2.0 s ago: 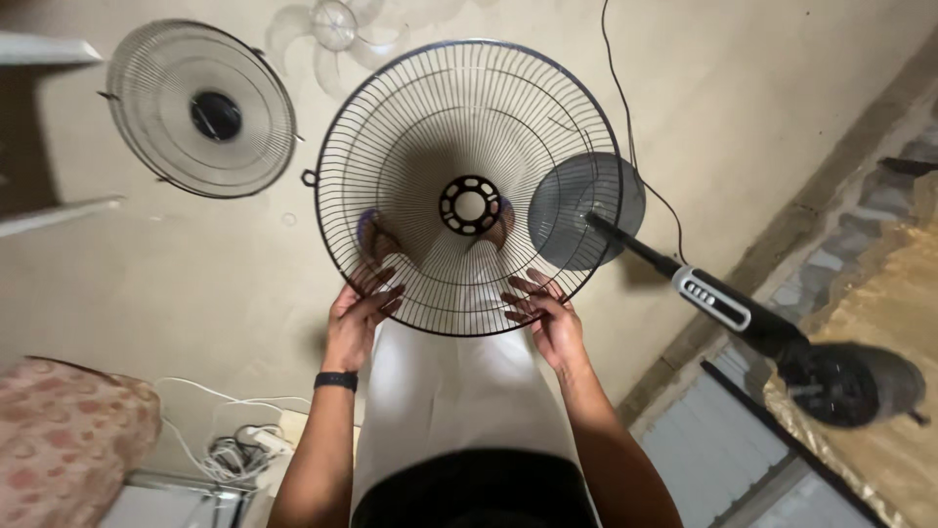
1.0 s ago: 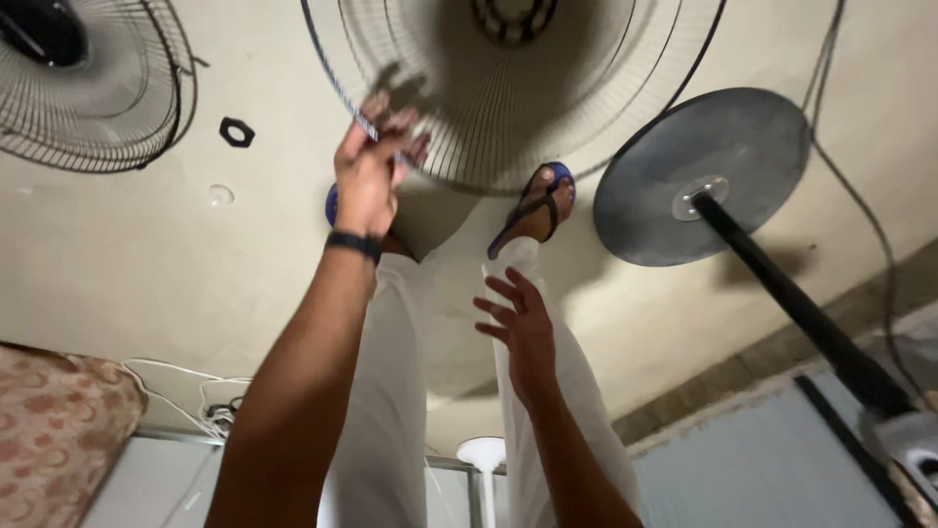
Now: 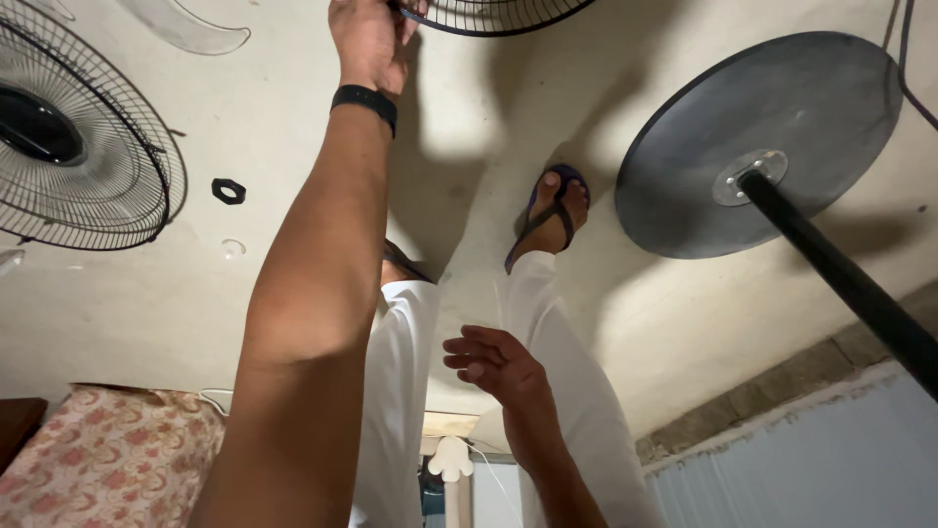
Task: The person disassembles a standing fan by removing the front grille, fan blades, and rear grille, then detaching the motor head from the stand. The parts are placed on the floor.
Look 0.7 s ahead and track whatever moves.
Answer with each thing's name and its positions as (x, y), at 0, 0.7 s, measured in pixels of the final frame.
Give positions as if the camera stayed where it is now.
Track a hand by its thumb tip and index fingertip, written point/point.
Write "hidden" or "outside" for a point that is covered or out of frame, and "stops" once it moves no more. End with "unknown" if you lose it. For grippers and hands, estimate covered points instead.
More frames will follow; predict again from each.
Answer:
left hand: outside (369, 99)/(366, 56)

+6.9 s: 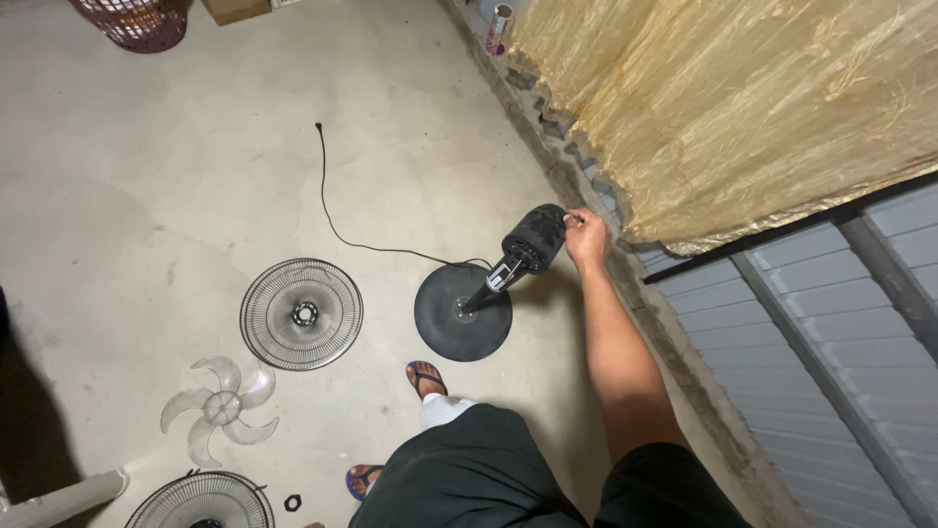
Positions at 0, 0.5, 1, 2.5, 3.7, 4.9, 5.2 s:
black fan stand with motor head and round base: (501, 276) (499, 277) (467, 296) (496, 277) (426, 235) (417, 229) (417, 229)
right hand: (568, 216)/(571, 211) (566, 221)/(571, 213) (485, 285)/(486, 275) (499, 266)/(514, 250) (440, 193)/(432, 185) (416, 226)/(425, 213) (471, 322)/(469, 334)

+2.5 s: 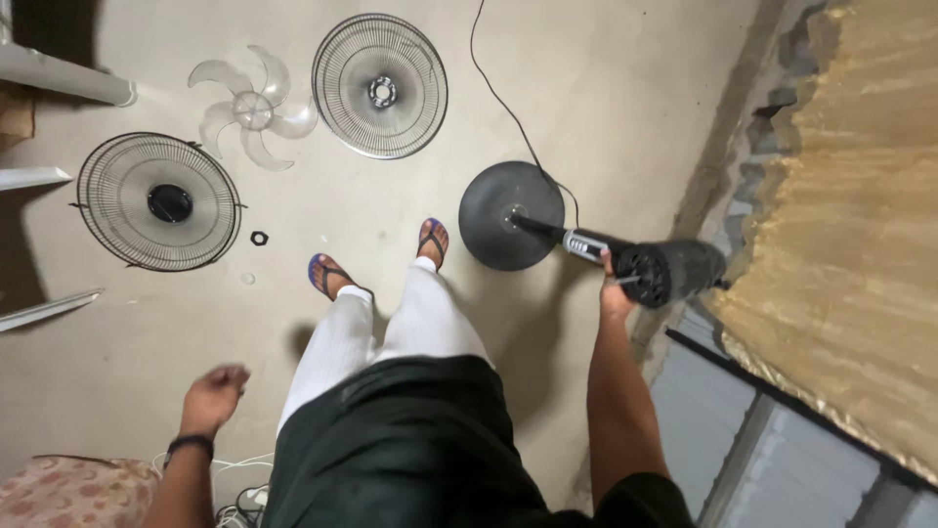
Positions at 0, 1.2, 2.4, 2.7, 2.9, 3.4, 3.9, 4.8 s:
black wire rear fan grille with open hub: (380, 87) (380, 87) (380, 87) (380, 87) (380, 87) (380, 87) (380, 87) (385, 136)
black fan stand with motor head and round base: (583, 245) (562, 143) (557, 124) stops
left hand: (249, 367)/(249, 367) (328, 454)/(327, 452) (300, 440)/(296, 435) (299, 427)/(297, 423) (289, 413)/(287, 409) (258, 338)/(259, 335) (306, 264)/(308, 261) (352, 148)/(349, 155)
right hand: (603, 249)/(629, 246) (630, 130)/(630, 111) (573, 139)/(593, 133) (531, 272)/(518, 277) (509, 338)/(506, 346) (475, 279)/(476, 277) (365, 278)/(370, 276) (363, 239)/(365, 243)

